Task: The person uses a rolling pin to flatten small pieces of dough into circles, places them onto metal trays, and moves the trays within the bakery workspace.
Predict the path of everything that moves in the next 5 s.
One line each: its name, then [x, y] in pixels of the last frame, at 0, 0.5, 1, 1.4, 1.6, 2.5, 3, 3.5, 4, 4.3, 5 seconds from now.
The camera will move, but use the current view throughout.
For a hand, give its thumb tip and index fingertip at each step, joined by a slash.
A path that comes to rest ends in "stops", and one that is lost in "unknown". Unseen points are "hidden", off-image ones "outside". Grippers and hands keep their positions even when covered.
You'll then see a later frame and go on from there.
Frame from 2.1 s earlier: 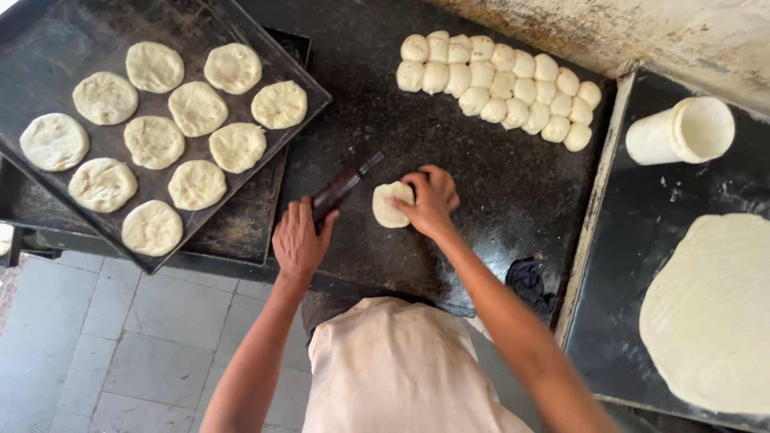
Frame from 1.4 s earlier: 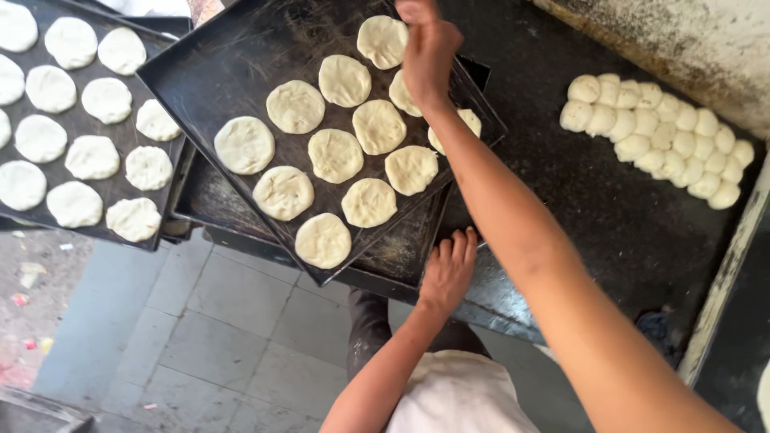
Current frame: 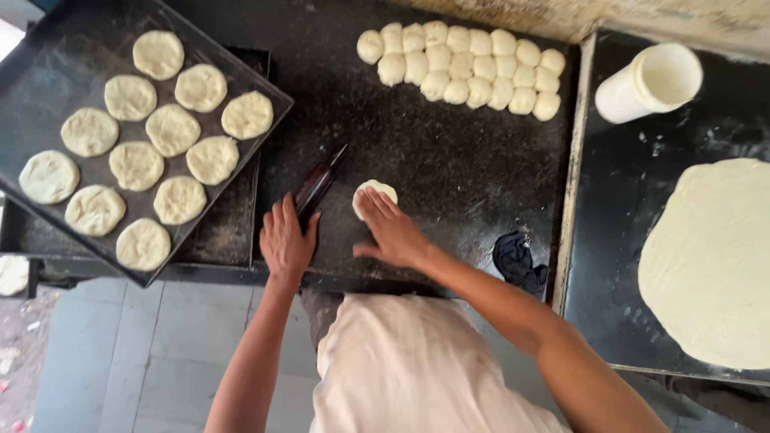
dark wooden rolling pin: [314, 189] [353, 191] [298, 206] [335, 206] [347, 206] [308, 200] [311, 206] [359, 207] [307, 203] [309, 208] [313, 218]
small dough piece: [374, 200] [363, 210] [362, 213] outside [10, 165] stops
small dough piece: [371, 46] [371, 46] [371, 46] [371, 46] [371, 46] [386, 192] [359, 203] [367, 209] [363, 213] [225, 214] [45, 123]
left hand: [316, 214]/[289, 198] [355, 205]/[329, 192] [301, 231]/[278, 227] [322, 248]/[317, 231] [333, 245]/[325, 221] [305, 222]/[279, 210] [311, 231]/[285, 219] [358, 215]/[333, 193] [312, 234]/[287, 223] [304, 228]/[289, 219] [310, 242]/[296, 221]
right hand: [350, 247]/[358, 192] [379, 162]/[377, 156] [348, 210]/[352, 203] outside outside [383, 202]/[405, 166] [350, 245]/[350, 202] [384, 162]/[384, 158] [365, 208]/[374, 195] [218, 190]/[218, 193] [278, 137]/[290, 122]

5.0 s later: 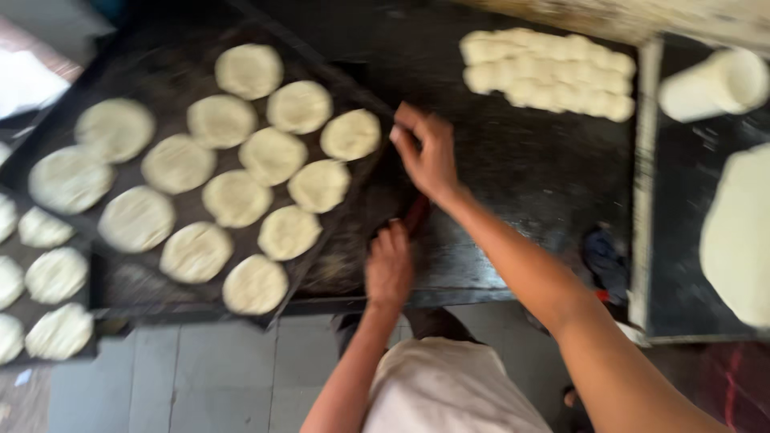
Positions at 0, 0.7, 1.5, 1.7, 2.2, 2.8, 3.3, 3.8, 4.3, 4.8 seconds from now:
dark wooden rolling pin: [411, 219] [424, 196] [463, 237] [423, 191] [423, 201] [423, 212] [396, 212] [376, 196] [462, 172] [480, 176]
small dough piece: [480, 79] [472, 186] [434, 206] [445, 188] [180, 29] [102, 78] stops
small dough piece: [478, 49] [478, 49] [478, 49] [478, 49] [478, 49] [490, 49] [486, 200] [487, 172] [501, 198] [518, 196]
left hand: [407, 245]/[392, 222] [419, 226]/[399, 206] [452, 247]/[449, 213] [421, 220]/[400, 206] [430, 244]/[416, 222] [416, 236]/[396, 216] [397, 236]/[373, 221] [379, 223]/[359, 206] [453, 196]/[446, 171] [468, 192]/[464, 166]
right hand: [397, 133]/[405, 115] [479, 236]/[495, 180] [495, 193]/[495, 181] [481, 195]/[489, 182] [212, 60]/[184, 50] [494, 55]/[484, 35] [492, 208]/[490, 185] [483, 198]/[483, 174] [496, 220]/[505, 196] [517, 212]/[529, 195]

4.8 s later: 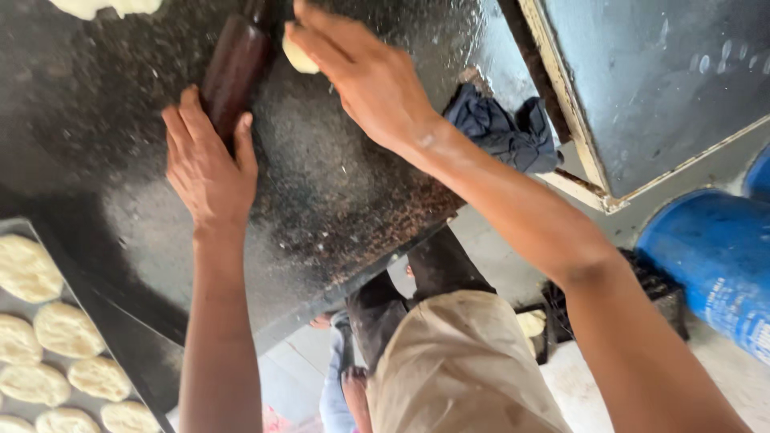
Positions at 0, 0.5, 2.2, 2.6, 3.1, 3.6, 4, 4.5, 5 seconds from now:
dark wooden rolling pin: [233, 75] [226, 89] [280, 100] [275, 103] [306, 117] [232, 270] [243, 231] [268, 280] [283, 224]
dark metal baking tray: [42, 361] [42, 361] [42, 361] [42, 361] [42, 361] [42, 361] [42, 361] [42, 361] outside
small dough piece: [303, 51] [351, 140] [299, 157] [305, 163] [304, 145] [296, 133] outside outside outside
left hand: [246, 110]/[190, 90] [244, 129]/[184, 104] [255, 137]/[200, 123] [276, 151]/[208, 128] [286, 179]/[230, 145] [233, 322]/[208, 334] [233, 302]/[192, 306] [261, 339]/[212, 341] [122, 388]/[143, 397]
right hand: [332, 72]/[298, 42] [309, 214]/[315, 137] [326, 36]/[332, 43] [334, 68]/[337, 66] [339, 71]/[348, 75] [292, 121]/[284, 101] outside [190, 320]/[156, 300] [279, 261]/[248, 224]

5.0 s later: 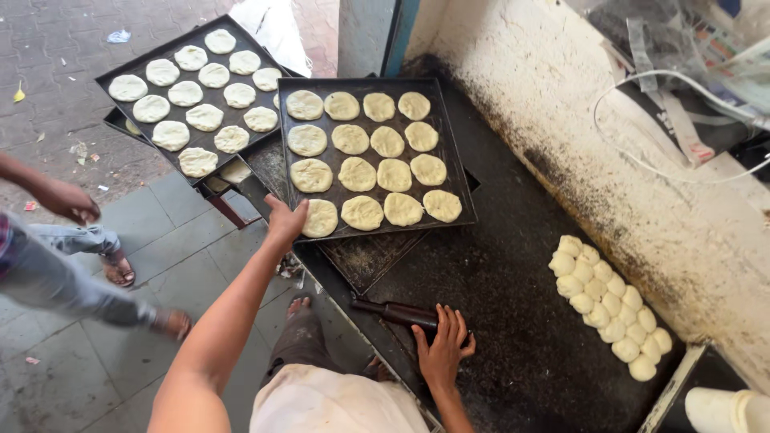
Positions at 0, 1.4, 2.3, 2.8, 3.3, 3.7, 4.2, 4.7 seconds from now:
dark wooden rolling pin: [411, 316] [397, 340] [449, 332] [442, 297] [446, 311] [452, 314] [459, 333] [469, 362]
dark metal baking tray: [371, 154] [231, 76] hidden hidden [317, 179] stops
scratched metal baking tray: [361, 223] [361, 223] [361, 223] [361, 223] [374, 193] [373, 199] stops
small dough piece: [421, 136] [265, 98] hidden hidden hidden hidden hidden hidden
small dough piece: [342, 106] [226, 43] hidden hidden hidden hidden hidden hidden
small dough piece: [379, 107] [252, 60] hidden hidden hidden hidden hidden hidden
small dough piece: [414, 106] [281, 73] hidden hidden hidden hidden hidden hidden
small dough piece: [642, 368] [642, 368] [648, 387] [539, 367] [492, 384] [480, 360] [470, 372] [478, 374]
left hand: [305, 199]/[275, 201] [257, 124]/[257, 94] [435, 339]/[450, 316] [426, 304]/[427, 272] [421, 271]/[429, 255] [447, 330]/[460, 295] [461, 345]/[461, 320] [497, 379]/[499, 330]
right hand: [417, 325]/[441, 306] [397, 347]/[429, 327] [614, 391]/[637, 386] [507, 387]/[546, 385] [481, 396]/[497, 370] [495, 370]/[503, 348] [494, 359]/[490, 352] [514, 371]/[513, 361]

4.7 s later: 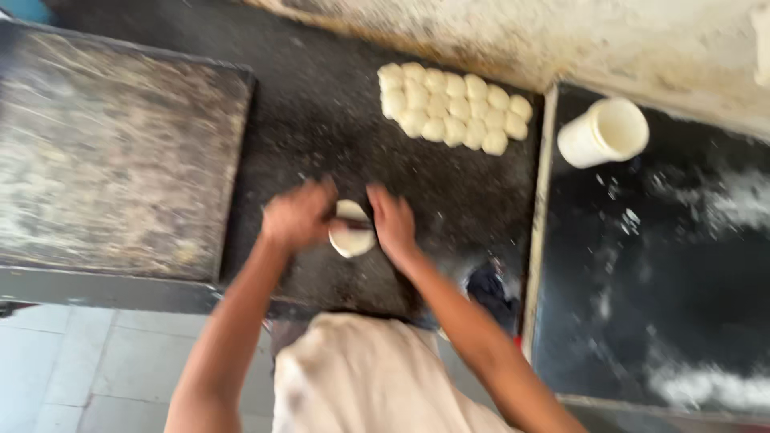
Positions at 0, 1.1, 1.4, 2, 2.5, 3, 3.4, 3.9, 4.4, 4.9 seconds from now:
dark wooden rolling pin: [343, 223] [319, 230] [310, 231] [307, 202] [329, 184] [348, 217] [291, 213] [308, 217] [287, 210] [295, 203]
small dough piece: [351, 229] [187, 230] [203, 222] stops
small dough piece: [411, 123] [411, 123] [424, 125] [378, 160] [358, 216] [354, 219] [335, 225] [190, 177] [212, 162] [212, 162]
small dough piece: [433, 130] [433, 130] [433, 130] [433, 130] [433, 130] [433, 130] [433, 130] [433, 130] [425, 107] [382, 181]
left hand: [351, 229]/[330, 182] [288, 255]/[283, 227] [298, 244]/[282, 218] [306, 227]/[282, 206] [318, 205]/[307, 179] [343, 222]/[334, 188] [285, 238]/[259, 230] [283, 246]/[264, 220] [281, 229]/[258, 213] [296, 227]/[269, 214]
right hand: [375, 204]/[373, 195] [197, 222]/[195, 217] [420, 111]/[430, 85] [383, 180]/[374, 163] [337, 229]/[342, 199] [377, 197]/[376, 186] [315, 217]/[320, 210] [189, 155]/[199, 162] [415, 103]/[427, 75] [385, 201]/[385, 174]

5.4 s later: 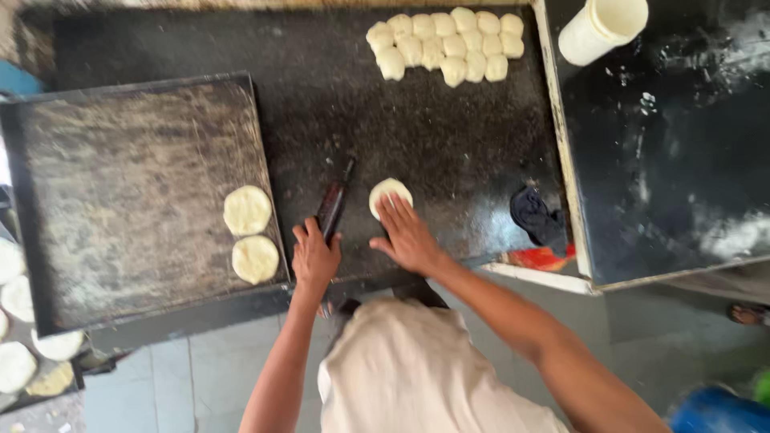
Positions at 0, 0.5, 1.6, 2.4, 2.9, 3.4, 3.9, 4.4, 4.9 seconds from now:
dark wooden rolling pin: [330, 209] [391, 202] [342, 229] [348, 218] [338, 206] [401, 231] [349, 213] [333, 216] [345, 230]
small dough piece: [390, 200] [398, 224] [237, 175] [265, 176] stops
small dough piece: [454, 71] [454, 71] [454, 71] [421, 194] [387, 197] [412, 238] [401, 208] [217, 111] [258, 120]
left hand: [340, 236]/[314, 224] [389, 204]/[367, 185] [341, 255]/[326, 239] [351, 233]/[326, 226] [346, 244]/[321, 231] [398, 245]/[371, 225] [363, 237]/[337, 235] [340, 235]/[315, 222] [348, 246]/[322, 233]
right hand: [372, 240]/[379, 195] [416, 172]/[414, 168] [271, 198]/[253, 197] [418, 189]/[408, 163] [378, 251]/[385, 199] [419, 189]/[416, 182] [408, 213]/[408, 200] [225, 113]/[211, 109] [500, 84]/[500, 65]

